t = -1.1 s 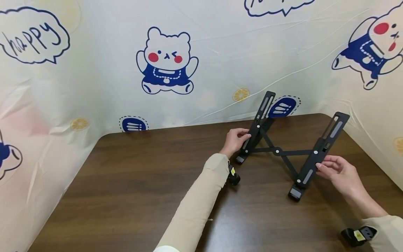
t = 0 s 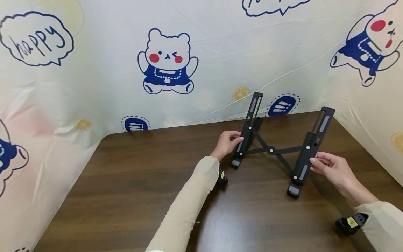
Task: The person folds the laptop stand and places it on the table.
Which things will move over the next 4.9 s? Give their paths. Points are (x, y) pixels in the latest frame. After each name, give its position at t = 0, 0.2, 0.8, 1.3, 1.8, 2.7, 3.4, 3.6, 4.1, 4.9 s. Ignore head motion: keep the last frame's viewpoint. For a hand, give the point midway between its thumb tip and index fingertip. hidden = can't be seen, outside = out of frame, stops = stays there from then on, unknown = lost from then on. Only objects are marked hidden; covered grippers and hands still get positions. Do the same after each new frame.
black folding laptop stand: (271, 150) (268, 152) (256, 153) (246, 153) (237, 152) (229, 151) (227, 149) (226, 148) (224, 144) (224, 140)
left hand: (237, 137) (233, 140) (220, 147) (210, 152) (202, 155) (194, 154) (194, 153) (194, 153) (196, 152) (202, 151)
right hand: (305, 159) (300, 158) (288, 151) (276, 146) (265, 143) (255, 141) (251, 142) (250, 142) (245, 143) (238, 144)

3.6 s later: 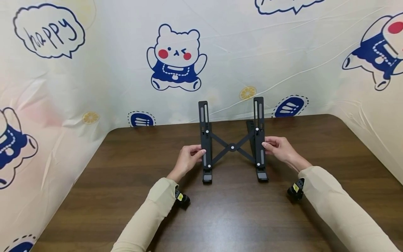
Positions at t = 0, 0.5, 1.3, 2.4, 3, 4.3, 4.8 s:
black folding laptop stand: (232, 147) (230, 144) stops
left hand: (199, 151) (201, 150) (207, 149) (215, 150) (218, 151) (215, 157) (226, 174)
right hand: (256, 142) (251, 143) (244, 143) (234, 145) (229, 146) (239, 106) (226, 97)

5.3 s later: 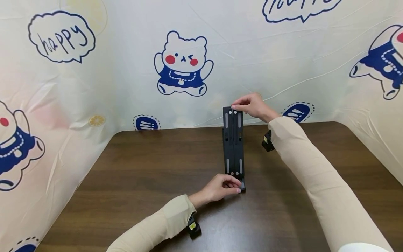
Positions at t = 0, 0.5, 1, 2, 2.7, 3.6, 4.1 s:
black folding laptop stand: (234, 146) (233, 146) (233, 146) (240, 147) (242, 150) stops
left hand: (235, 190) (234, 190) (234, 190) (223, 189) (212, 185) stops
right hand: (227, 106) (225, 107) (225, 107) (242, 109) (254, 116) stops

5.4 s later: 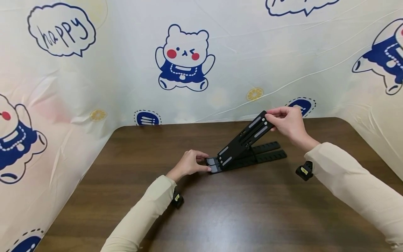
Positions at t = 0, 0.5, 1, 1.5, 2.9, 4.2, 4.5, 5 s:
left hand: (204, 164) (203, 159) (202, 156) stops
right hand: (261, 115) (261, 115) (261, 117) (261, 117) (274, 152) (274, 157) (275, 158) (276, 163)

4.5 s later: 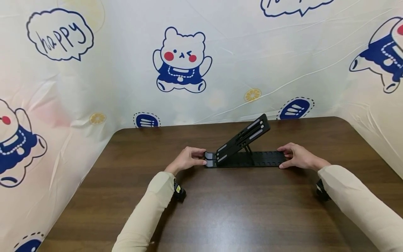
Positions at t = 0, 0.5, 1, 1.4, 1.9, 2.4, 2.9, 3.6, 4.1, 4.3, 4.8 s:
black folding laptop stand: (241, 143) (241, 145) (240, 145) (238, 147) (236, 147) (234, 148) (235, 147) (231, 152) (230, 154) stops
left hand: (200, 157) (200, 155) (200, 151) (199, 147) (200, 143) (199, 145) (200, 145) (203, 139) (208, 136) (210, 135) (213, 133)
right hand: (273, 159) (275, 163) (274, 169) (271, 175) (268, 182) (269, 177) (270, 177) (261, 190) (253, 196) (250, 197) (244, 199)

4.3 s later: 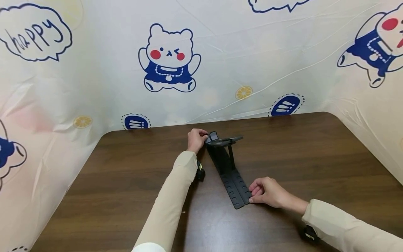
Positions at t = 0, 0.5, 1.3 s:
right hand: (244, 197) (237, 199) (234, 199)

